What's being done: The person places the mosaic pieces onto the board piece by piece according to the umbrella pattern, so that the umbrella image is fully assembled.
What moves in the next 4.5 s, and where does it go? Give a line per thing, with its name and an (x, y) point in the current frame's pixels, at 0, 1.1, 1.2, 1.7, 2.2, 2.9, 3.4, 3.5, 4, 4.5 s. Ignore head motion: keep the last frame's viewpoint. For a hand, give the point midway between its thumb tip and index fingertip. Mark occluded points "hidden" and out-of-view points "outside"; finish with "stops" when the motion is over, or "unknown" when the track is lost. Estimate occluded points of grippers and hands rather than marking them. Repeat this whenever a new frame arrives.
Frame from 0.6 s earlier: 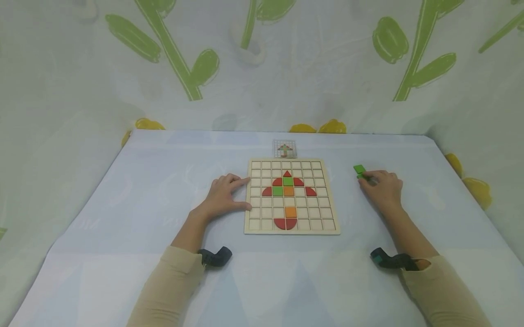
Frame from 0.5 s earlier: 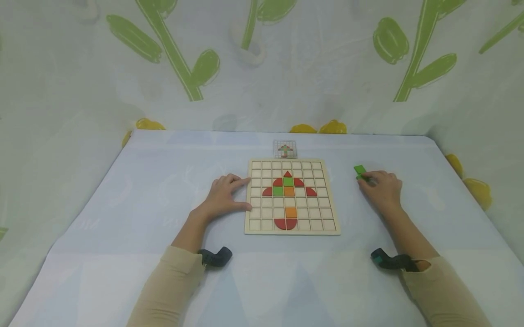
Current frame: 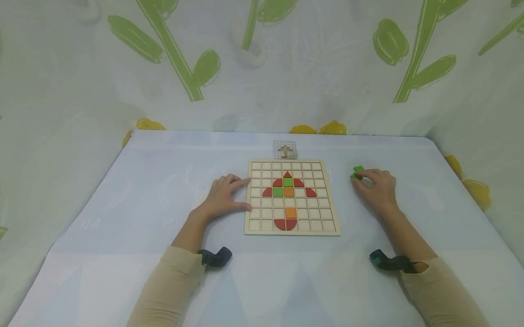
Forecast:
green square mosaic tile: (355, 176) (329, 180) (326, 182) (313, 184) (302, 190) stops
right hand: (355, 177) (329, 183) (326, 184) (311, 188) (301, 192) (298, 195) (302, 190) (304, 188) (315, 182) (329, 175)

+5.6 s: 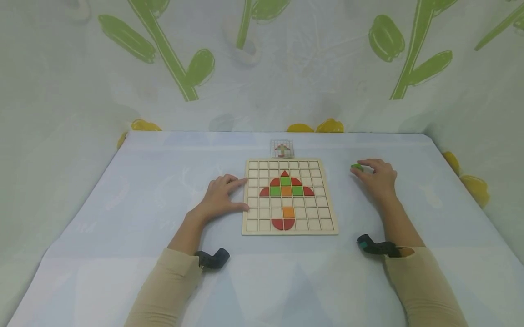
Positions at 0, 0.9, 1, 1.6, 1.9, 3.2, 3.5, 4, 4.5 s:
green square mosaic tile: (357, 167) (355, 168) (355, 168) (348, 169) (345, 168) (314, 179) (305, 186) (292, 199) hidden
right hand: (356, 165) (356, 170) (356, 170) (350, 171) (347, 170) (316, 183) (307, 191) (294, 202) unknown

